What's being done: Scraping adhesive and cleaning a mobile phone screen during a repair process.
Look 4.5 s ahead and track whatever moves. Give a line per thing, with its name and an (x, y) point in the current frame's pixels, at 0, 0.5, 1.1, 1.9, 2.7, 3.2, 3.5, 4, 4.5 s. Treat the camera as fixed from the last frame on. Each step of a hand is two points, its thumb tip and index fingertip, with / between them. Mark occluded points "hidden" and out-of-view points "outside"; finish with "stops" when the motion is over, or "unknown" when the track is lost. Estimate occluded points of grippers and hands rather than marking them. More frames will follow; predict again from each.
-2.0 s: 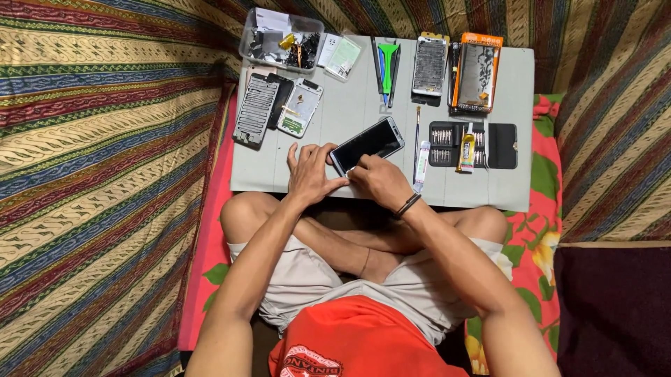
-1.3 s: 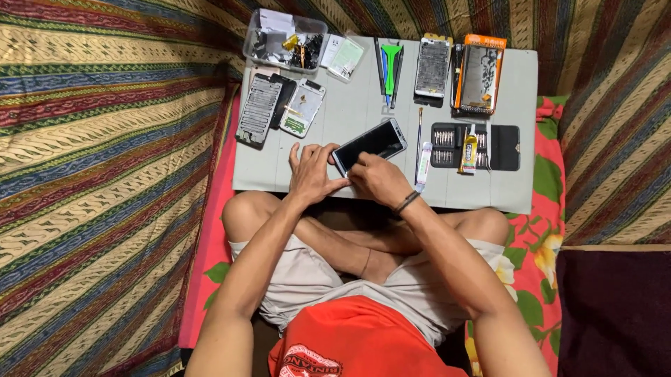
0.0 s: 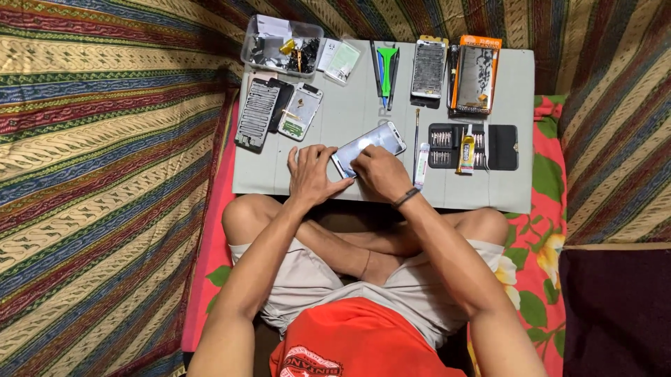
right hand: (355, 168)/(359, 166) (347, 152)/(350, 154) (353, 150)/(356, 149) (372, 175)/(375, 173) (368, 144)/(368, 143) (373, 152)/(374, 149) (383, 164)/(384, 162) (379, 159)/(379, 155) (372, 162)/(374, 160)

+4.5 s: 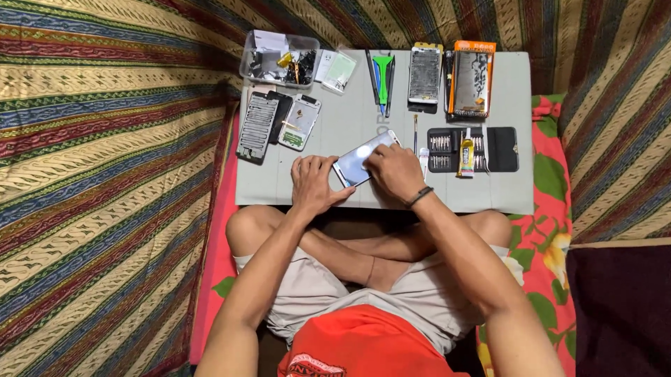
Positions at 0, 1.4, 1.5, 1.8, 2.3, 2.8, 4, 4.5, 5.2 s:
small white cleaning wipe: hidden (401, 168) (406, 174) (388, 188) (396, 139) (385, 164) (368, 153) (391, 159) (365, 183)
right hand: (369, 167)/(371, 164) (408, 173)/(405, 169) (411, 181)/(408, 175) (394, 193)/(392, 186) (404, 144)/(400, 139) (392, 167)/(390, 163) (373, 157)/(371, 152) (395, 159)/(395, 157) (371, 185)/(368, 181)

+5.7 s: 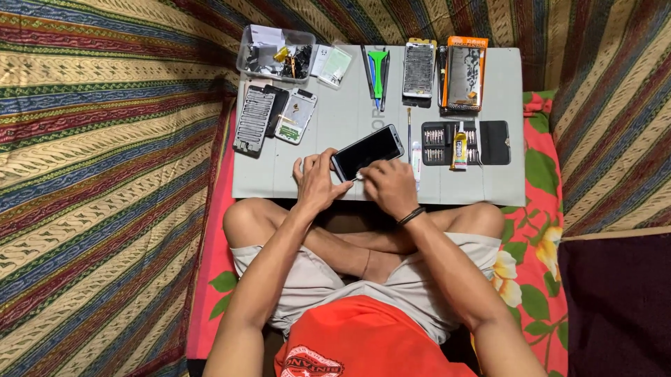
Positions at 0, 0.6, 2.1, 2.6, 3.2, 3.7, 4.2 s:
small white cleaning wipe: (360, 175) (358, 175) (390, 138) (357, 180) hidden hidden hidden
left hand: (348, 186)/(335, 153) (353, 188)/(335, 154) (355, 188)/(351, 165) stops
right hand: (366, 178)/(363, 174) (362, 178)/(359, 175) (393, 140)/(395, 137) (360, 187)/(365, 185) (365, 180)/(370, 179) (383, 156)/(385, 155) (394, 143)/(396, 142)

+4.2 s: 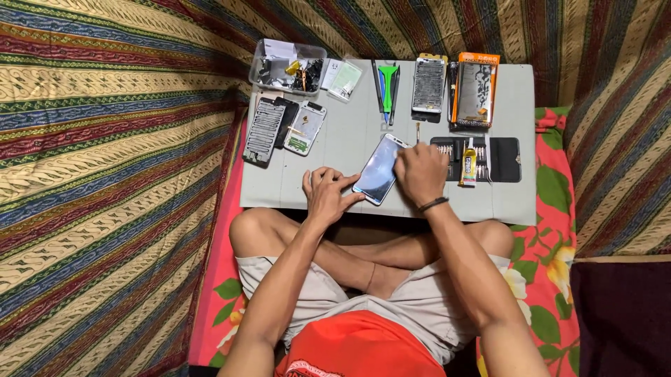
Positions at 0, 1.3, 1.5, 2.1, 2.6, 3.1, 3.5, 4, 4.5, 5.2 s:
right hand: (402, 157)/(404, 156) (372, 181)/(378, 179) (371, 184)/(378, 182) (379, 160)/(382, 159) (375, 163)/(380, 160) (365, 176)/(370, 175) (365, 189)/(369, 188) (377, 193)/(382, 192) (371, 186)/(375, 184) (365, 175)/(370, 174)

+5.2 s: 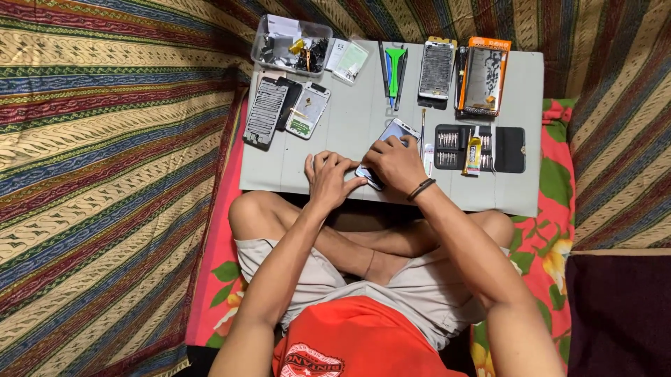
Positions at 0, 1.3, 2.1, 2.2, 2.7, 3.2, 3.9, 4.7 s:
small white cleaning wipe: hidden hidden hidden hidden hidden (396, 163) (400, 152) (412, 148)
thin small brush: (423, 140) (423, 140) (423, 140) (423, 140) (423, 140) (423, 140) (423, 140) (429, 157)
flat silver pry tool: (428, 160) hidden hidden hidden hidden hidden hidden (424, 181)
left hand: (365, 182)/(357, 167) (365, 181)/(357, 167) (376, 184)/(357, 161) (381, 184)/(360, 158) (385, 187)/(361, 159) stops
right hand: (366, 162)/(372, 161) (388, 168)/(389, 168) (376, 153)/(379, 152) (376, 152)/(379, 150) (389, 161)/(391, 159) (402, 163)/(404, 163) (406, 153)/(405, 150) (418, 148)/(416, 149)

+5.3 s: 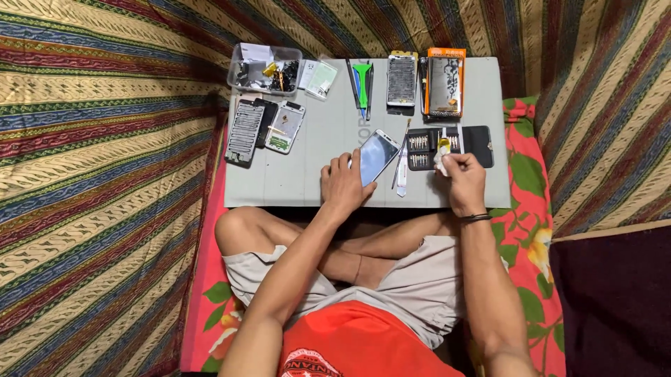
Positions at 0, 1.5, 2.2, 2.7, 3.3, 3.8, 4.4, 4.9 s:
silver smartphone with black screen: (374, 159) (340, 146) (327, 136) (322, 131) stops
small white cleaning wipe: (441, 163) (410, 168) stops
dark phone display panel with striped metal back: (244, 132) (244, 132) (244, 132) (244, 132) (244, 132) (248, 132) (258, 125) (253, 126)
left hand: (374, 184)/(356, 150) (347, 167)/(325, 136) (338, 156)/(314, 133) (334, 150)/(311, 132) (311, 138)/(290, 120) (264, 153)/(228, 129) (273, 144)/(241, 119) (270, 143)/(238, 125)
right hand: (446, 157)/(449, 156) (413, 166)/(417, 164) stops

